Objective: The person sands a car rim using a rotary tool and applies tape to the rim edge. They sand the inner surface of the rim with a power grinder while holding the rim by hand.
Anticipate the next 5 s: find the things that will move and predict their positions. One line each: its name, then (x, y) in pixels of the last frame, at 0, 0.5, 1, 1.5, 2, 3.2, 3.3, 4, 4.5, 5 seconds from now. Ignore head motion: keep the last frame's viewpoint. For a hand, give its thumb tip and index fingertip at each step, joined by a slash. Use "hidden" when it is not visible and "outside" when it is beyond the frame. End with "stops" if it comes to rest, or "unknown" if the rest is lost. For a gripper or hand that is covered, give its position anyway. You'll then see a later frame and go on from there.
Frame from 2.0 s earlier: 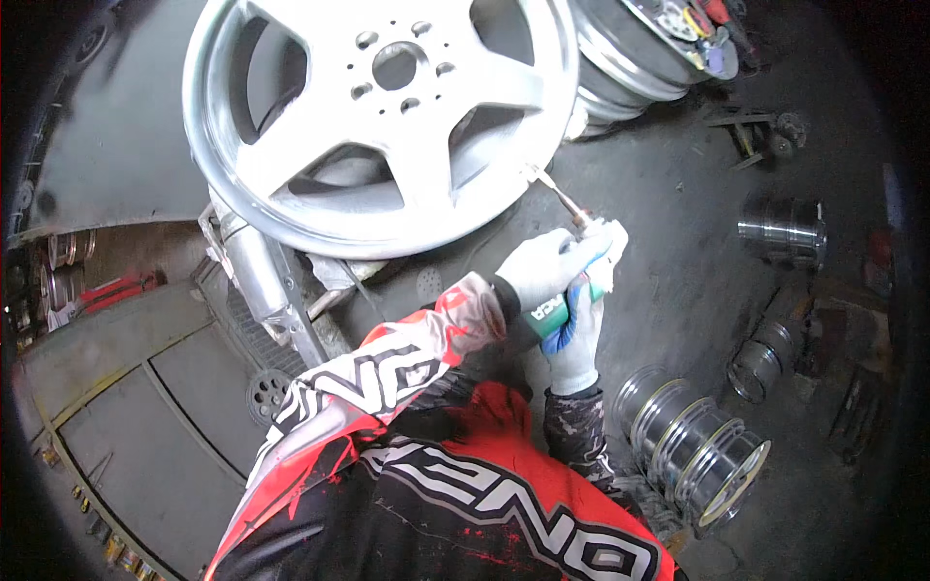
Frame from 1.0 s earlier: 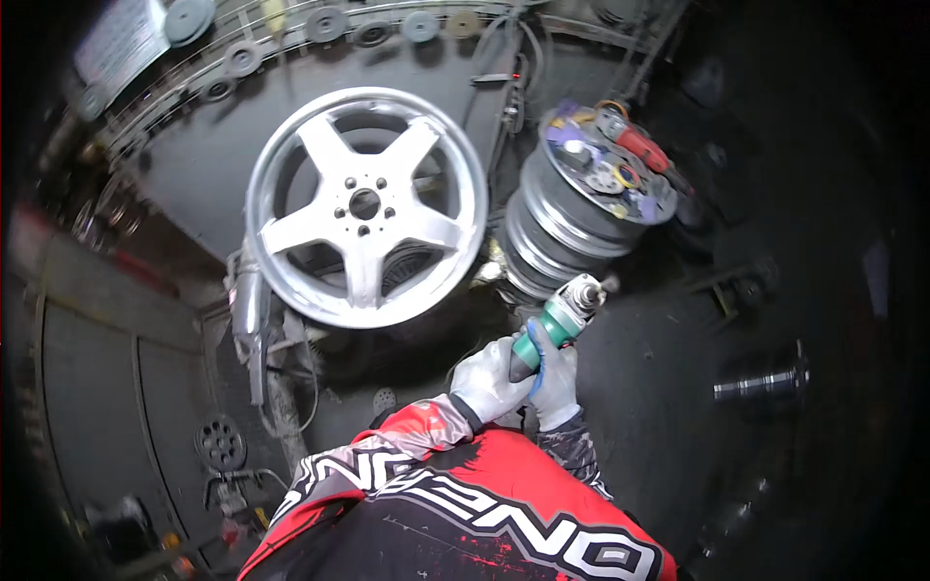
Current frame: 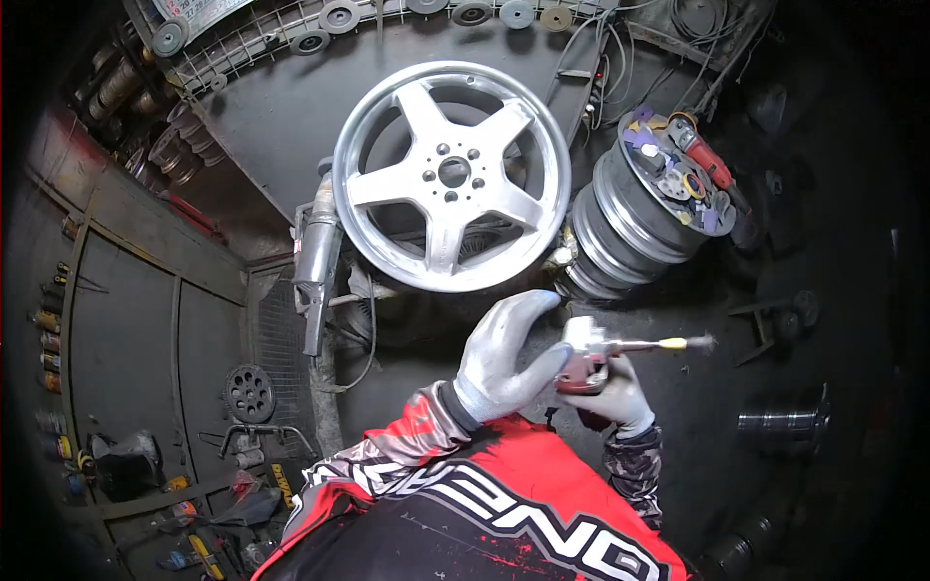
green angle grinder with sanding spindle: (586, 370) (511, 415) (567, 411) (519, 401) (458, 385) (452, 379) stops
left hand: (558, 345)/(549, 294) (525, 386)/(518, 367) (581, 370)/(571, 357) (536, 340)/(525, 323) (469, 300)/(457, 292) (474, 301)/(466, 295) (474, 302)/(466, 295) (472, 299)/(464, 287) stops
right hand: (564, 392)/(568, 351) (500, 443)/(497, 393) (558, 438)/(543, 394) (511, 419)/(489, 377) (437, 389)/(433, 353) (515, 273)/(494, 271) (513, 272)/(492, 271) (501, 268)/(495, 276) stops

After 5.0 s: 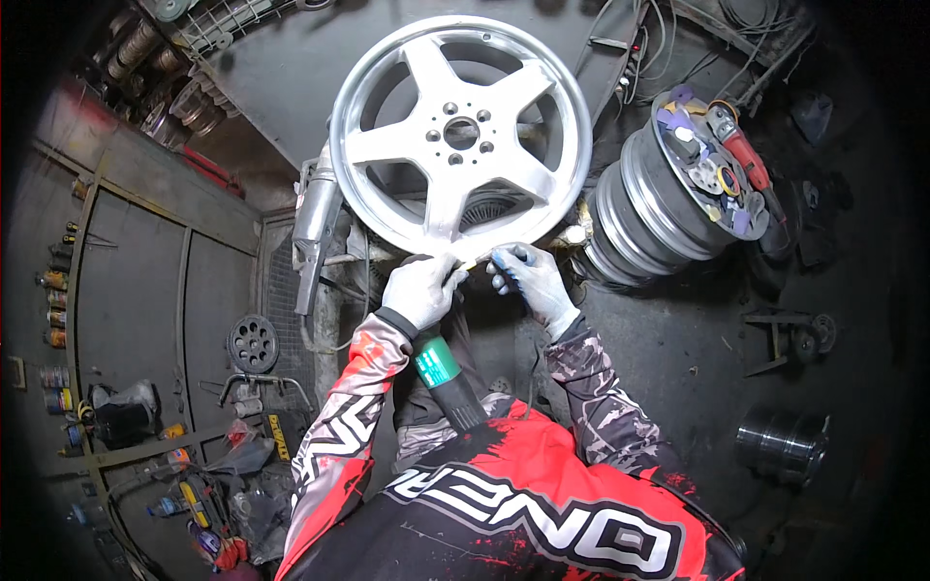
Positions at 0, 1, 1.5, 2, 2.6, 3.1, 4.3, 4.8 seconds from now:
right hand: (499, 249)/(490, 254) (532, 254)/(532, 257) (497, 244)/(488, 244) (495, 244)/(488, 243) (515, 246)/(511, 262) (500, 255)/(499, 243) (509, 251)/(509, 249) (494, 245)/(497, 249)

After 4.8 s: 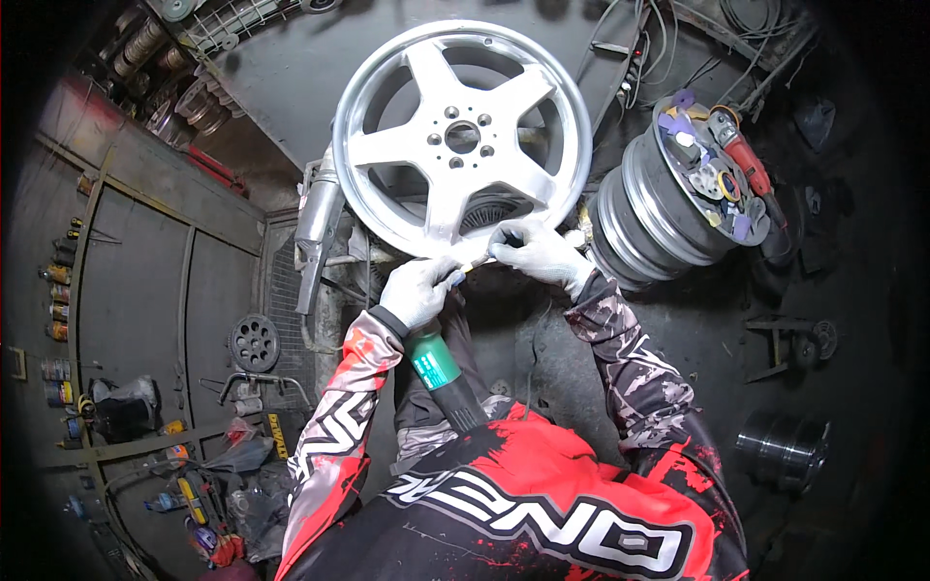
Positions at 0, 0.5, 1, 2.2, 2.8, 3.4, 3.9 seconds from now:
green angle grinder with sanding spindle: (432, 357) (435, 359) (434, 360) (431, 359) (432, 360) (512, 384) (563, 318)
left hand: (459, 272)/(456, 262) (459, 275)/(456, 259) (459, 277)/(454, 260) (457, 274)/(451, 262) (452, 273)/(449, 263) (512, 358)/(506, 328) (547, 403)/(531, 357)
right hand: (494, 247)/(497, 251) (518, 251)/(516, 261) (495, 245)/(491, 249) (491, 256)/(487, 247) (467, 320)/(470, 325) (489, 373)/(471, 342) (565, 322)/(575, 298)

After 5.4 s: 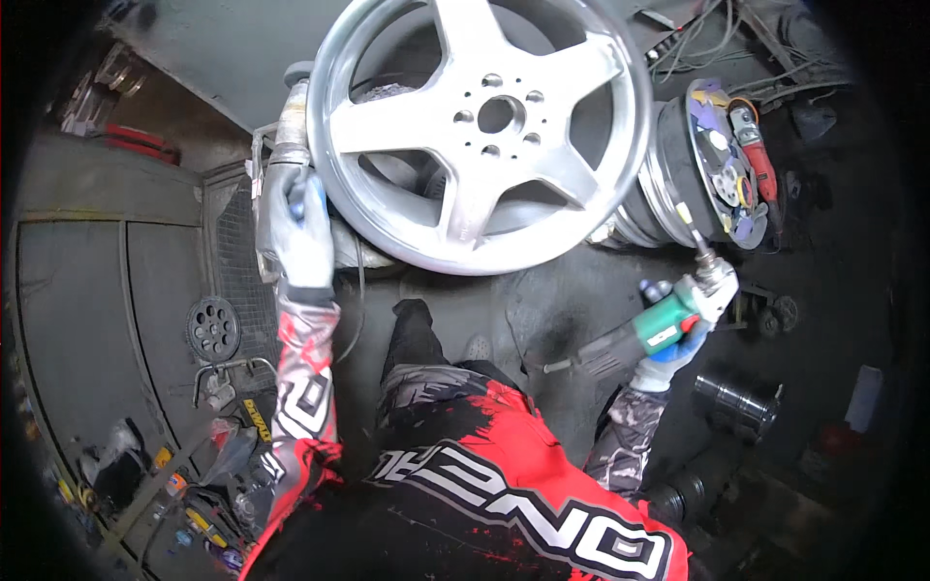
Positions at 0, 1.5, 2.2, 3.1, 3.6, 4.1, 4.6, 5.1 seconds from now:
green angle grinder with sanding spindle: (657, 325) (646, 330) (662, 324) (582, 321) (588, 289) (579, 299) (520, 312) (569, 302)
left hand: (315, 181)/(303, 171) (543, 275)/(545, 237) (605, 359)/(595, 312) (553, 273)/(590, 283) (562, 249)/(584, 249) (545, 261)/(573, 264) (476, 273)/(524, 275) (534, 260)/(559, 265)
right hand: (708, 324)/(682, 275) (696, 342)/(668, 286) (642, 356)/(650, 298) (556, 350)/(583, 293) (571, 318)/(590, 260) (561, 325)/(581, 269) (511, 331)/(522, 278) (548, 327)/(572, 272)

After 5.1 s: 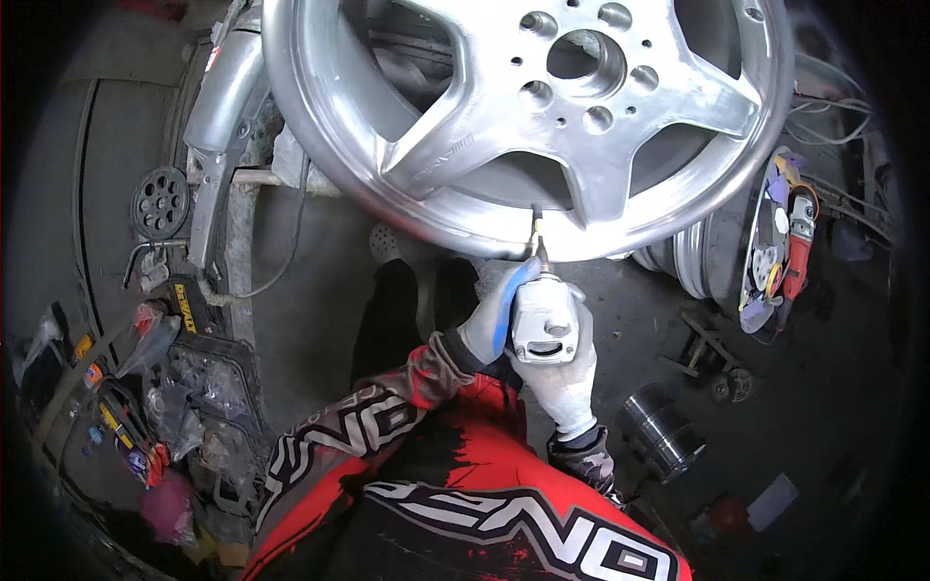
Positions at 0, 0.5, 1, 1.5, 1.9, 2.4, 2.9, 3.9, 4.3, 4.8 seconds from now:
green angle grinder with sanding spindle: (545, 325) (466, 311) (539, 324) (478, 310) (547, 324) (470, 315) (541, 327) (539, 329) (472, 320) (521, 331)
left hand: (524, 255)/(552, 275) (434, 238)/(492, 259) (523, 255)/(550, 272) (441, 237)/(503, 259) (521, 251)/(556, 272) (436, 241)/(508, 270) (516, 253)/(563, 283) (521, 256)/(565, 288) (446, 246)/(511, 276) (492, 256)/(547, 288)
right hand: (507, 344)/(564, 291) (445, 331)/(490, 278) (504, 338)/(555, 292) (457, 332)/(500, 277) (513, 337)/(562, 292) (451, 331)/(489, 284) (507, 336)/(555, 297) (510, 334)/(556, 299) (449, 333)/(491, 288) (490, 341)/(534, 302)

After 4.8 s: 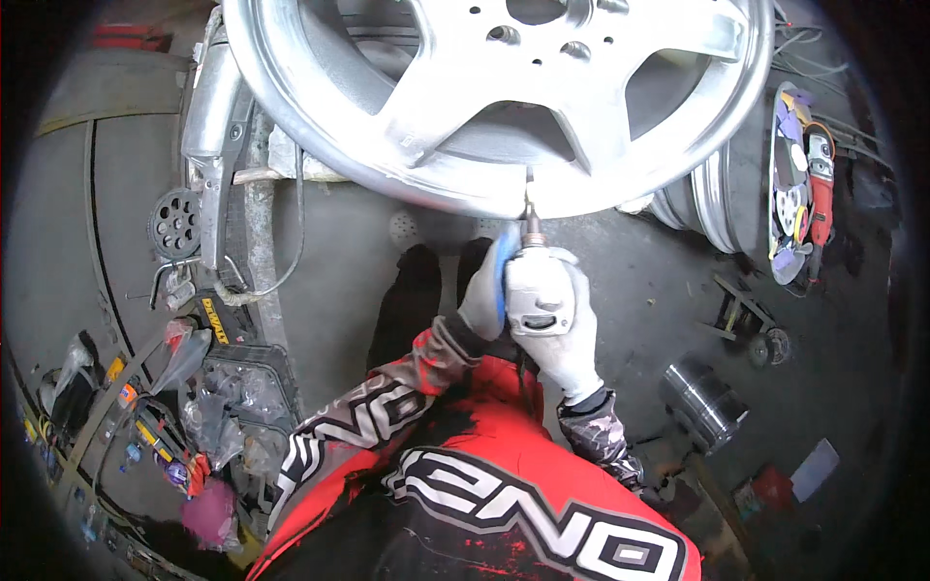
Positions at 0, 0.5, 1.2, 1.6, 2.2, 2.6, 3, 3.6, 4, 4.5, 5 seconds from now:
green angle grinder with sanding spindle: (539, 296) (475, 293) (528, 301) (457, 295) (514, 303) (463, 300) (553, 297) (467, 295) (521, 299) (458, 299) (485, 306)
left hand: (501, 222)/(562, 249) (434, 218)/(506, 245) (495, 227)/(551, 252) (423, 222)/(491, 245) (478, 229)/(534, 255) (424, 228)/(485, 247) (521, 224)/(575, 251) (433, 221)/(496, 240) (489, 223)/(549, 252) (425, 225)/(492, 251) (452, 226)/(516, 257)
right hand: (508, 309)/(549, 264) (455, 308)/(490, 259) (502, 309)/(542, 269) (442, 314)/(475, 261) (488, 314)/(525, 271) (449, 320)/(482, 262) (523, 306)/(564, 266) (451, 309)/(483, 262) (493, 308)/(533, 269) (443, 313)/(475, 266) (468, 314)/(505, 274)

